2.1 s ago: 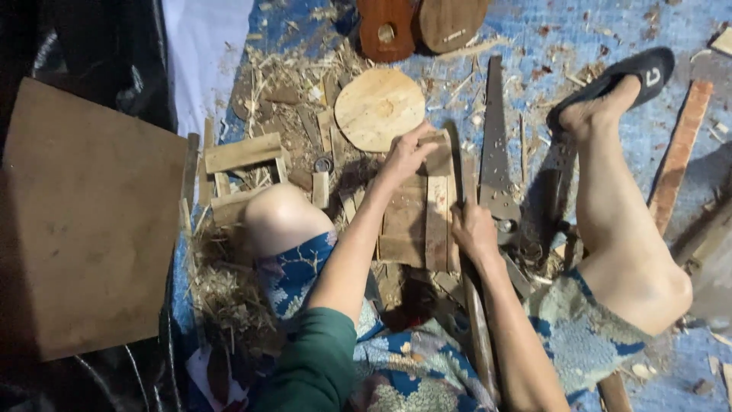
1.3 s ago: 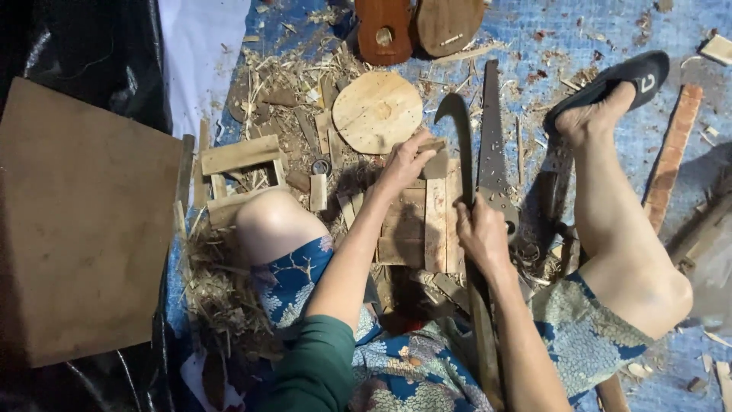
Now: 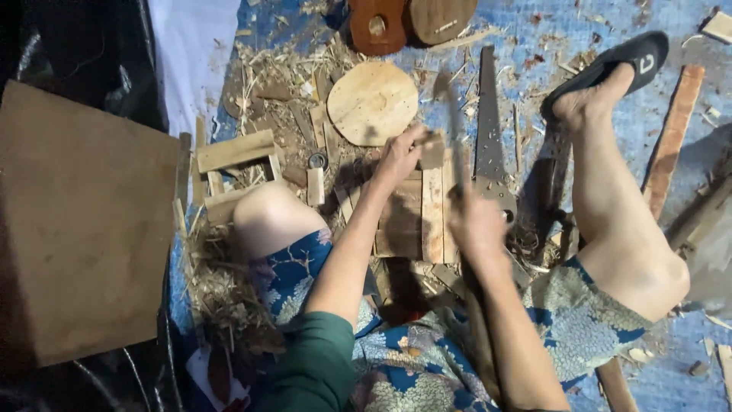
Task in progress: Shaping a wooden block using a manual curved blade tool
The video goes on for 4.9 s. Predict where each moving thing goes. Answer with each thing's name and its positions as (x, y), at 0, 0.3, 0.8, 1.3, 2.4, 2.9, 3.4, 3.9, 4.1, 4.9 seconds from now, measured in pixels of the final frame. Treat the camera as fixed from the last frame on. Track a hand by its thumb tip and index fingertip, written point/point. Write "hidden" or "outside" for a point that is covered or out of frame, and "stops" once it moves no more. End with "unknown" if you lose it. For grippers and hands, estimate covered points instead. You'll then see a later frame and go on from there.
curved billhook with long wooden handle: (469, 235) (464, 241) (464, 236) (460, 241) (461, 246) (458, 247) (489, 228) (485, 225) (485, 224) (461, 245)
small flat wooden block: (432, 149) (431, 152) (432, 147) (432, 147) (428, 149) (427, 147) (434, 165) (437, 178) (437, 180) (424, 146)
left hand: (428, 144)/(434, 132) (432, 148)/(435, 134) (433, 145)/(434, 130) (432, 146)/(430, 126) (432, 148)/(427, 139) (434, 149)/(425, 135) (437, 177)/(448, 167) (442, 185)/(453, 179) (439, 186)/(450, 179) (429, 146)/(426, 133)
right hand: (447, 199)/(448, 191) (449, 201)/(443, 204) (450, 196)/(442, 200) (448, 195)/(444, 200) (450, 201)/(446, 206) (444, 206)/(450, 218) (471, 188)/(473, 172) (459, 184)/(463, 181) (460, 182)/(464, 185) (446, 204)/(441, 216)

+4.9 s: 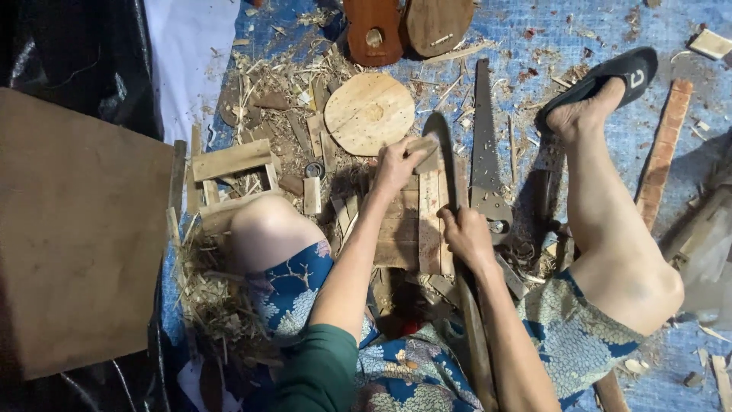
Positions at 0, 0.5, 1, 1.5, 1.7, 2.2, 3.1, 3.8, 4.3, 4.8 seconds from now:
curved billhook with long wooden handle: (460, 252) (472, 238) (476, 233) (471, 228) (452, 260) (459, 259) (448, 257) (463, 239) (462, 246) (460, 252)
left hand: (429, 153)/(426, 140) (425, 151)/(422, 137) (425, 150)/(418, 138) (423, 147)/(415, 134) (420, 152)/(413, 138) (428, 145)/(421, 141) (418, 151)/(413, 147) (423, 160)/(424, 144) (424, 165)/(425, 152) (413, 164)/(419, 138)
right hand: (445, 211)/(440, 223) (455, 201)/(450, 208) (463, 198)/(456, 202) (456, 196)/(450, 201) (436, 218)/(441, 223) (446, 217)/(439, 223) (434, 209)/(436, 218) (442, 200)/(442, 203) (450, 210)/(448, 217) (447, 207)/(444, 215)

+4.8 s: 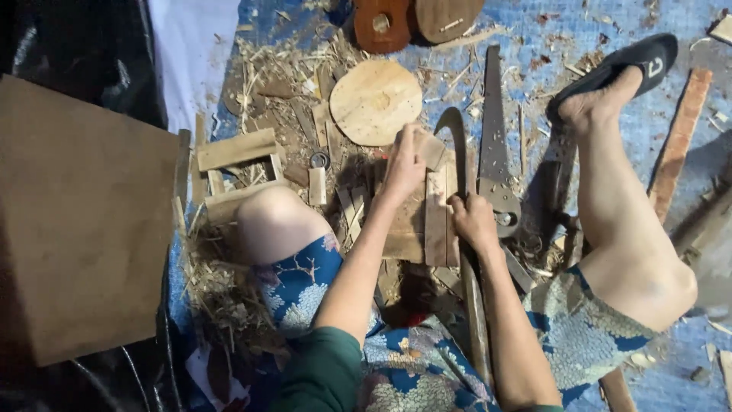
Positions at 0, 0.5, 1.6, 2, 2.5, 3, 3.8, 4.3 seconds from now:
curved billhook with long wooden handle: (467, 246) (490, 239) (486, 247) (468, 251) (469, 251) (468, 249) (474, 251) (472, 244)
small flat wooden block: (429, 148) (432, 162) (440, 157) (435, 146) stops
left hand: (420, 156)/(427, 129) (413, 133)/(403, 122) (440, 165)/(449, 151) (423, 148)/(429, 139) (434, 148)/(438, 135) (434, 149)/(439, 132) (435, 152)/(437, 140) (432, 148)/(434, 130)
right hand: (454, 200)/(450, 208) (475, 192)/(476, 217) (468, 206)/(467, 225) (457, 213)/(452, 211) (457, 204)/(462, 207) (457, 206)/(460, 210) (461, 211)/(459, 207) (457, 203)/(444, 200)

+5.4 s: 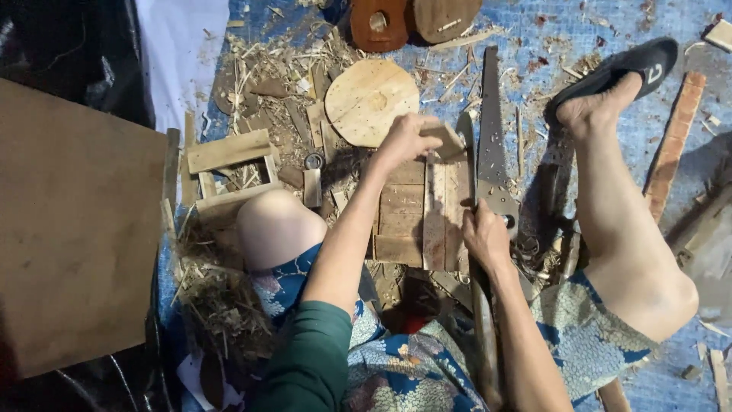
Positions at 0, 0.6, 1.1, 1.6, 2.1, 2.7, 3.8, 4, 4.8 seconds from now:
curved billhook with long wooden handle: (477, 252) (465, 252) (468, 245) (460, 258) (459, 251) (467, 245) (462, 257) (475, 225) (527, 251)
left hand: (441, 144)/(442, 125) (455, 120)/(430, 121) (443, 114)/(425, 120) (453, 125)/(436, 122) (442, 125)/(447, 117) (449, 121)/(450, 104) (444, 123)/(448, 106) (451, 128)/(449, 111) (446, 132)/(445, 120)
right hand: (468, 215)/(465, 210) (454, 207)/(452, 205) (450, 203)/(456, 190) (450, 208)/(454, 211) (448, 204)/(447, 204) (453, 201)/(447, 197) (449, 202)/(453, 211) (469, 190)/(459, 189) (524, 219)/(519, 220)

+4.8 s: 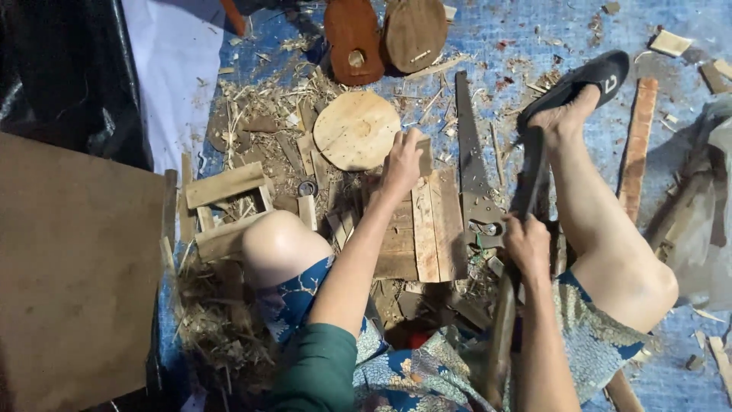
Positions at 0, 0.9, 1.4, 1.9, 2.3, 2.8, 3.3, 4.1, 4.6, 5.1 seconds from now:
curved billhook with long wooden handle: (512, 252) (452, 254) (450, 252) (449, 255) (447, 256) (452, 250) (451, 252) (446, 242) (449, 241) (454, 238)
small flat wooden block: (422, 156) (422, 153) (422, 154) (419, 150) (420, 149) (410, 151) (403, 161) (407, 163) stops
left hand: (423, 147)/(421, 136) (418, 146)/(420, 132) (422, 142)/(423, 119) (414, 126)/(410, 122) (417, 145)/(415, 125) (413, 137)/(407, 136) (403, 154)/(398, 145) (403, 151)/(405, 149) (404, 151)/(409, 152) (410, 157)/(411, 150)
right hand: (505, 221)/(501, 223) (432, 215)/(434, 223) (433, 209)/(427, 218) (431, 215)/(434, 219) (430, 215)/(434, 218) (438, 212)/(432, 215) (436, 210)/(431, 218) (433, 207)/(427, 209) (433, 204)/(429, 216) (438, 202)/(437, 213)

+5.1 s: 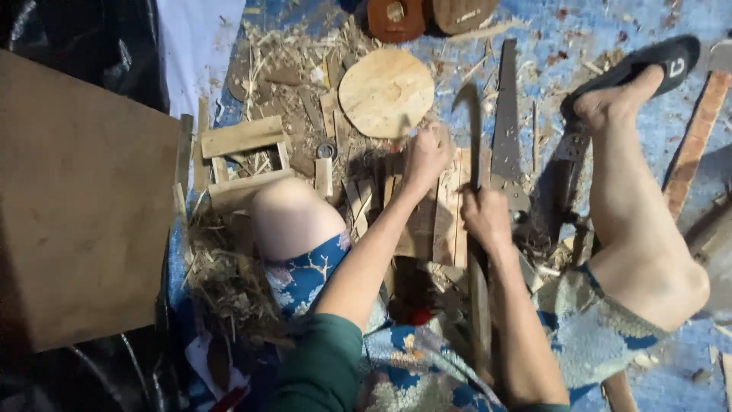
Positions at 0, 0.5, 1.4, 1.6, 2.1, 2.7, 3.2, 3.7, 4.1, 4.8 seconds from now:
curved billhook with long wooden handle: (477, 231) (497, 226) (573, 259) (566, 253) (480, 258) (493, 251) (502, 240) (569, 240) (727, 282) (697, 292)
small flat wooden block: (444, 145) (443, 149) (465, 183) (460, 172) (453, 147) (459, 150) (454, 149) (448, 150) (439, 160) (435, 155)
left hand: (445, 140)/(446, 132) (444, 144)/(445, 135) (433, 198)/(430, 182) (437, 179)/(434, 164) (451, 149)/(456, 134) (458, 149)/(469, 145) (455, 146)/(461, 137) (449, 152)/(449, 130) (429, 163)/(432, 144) (427, 162)/(430, 152)
right hand: (466, 192)/(463, 202) (485, 185)/(475, 187) (579, 229)/(568, 220) (569, 221)/(554, 211) (467, 209)/(471, 218) (481, 210)/(473, 207) (492, 209)/(485, 206) (547, 210)/(541, 220) outside/(727, 248) (703, 245)/(708, 248)

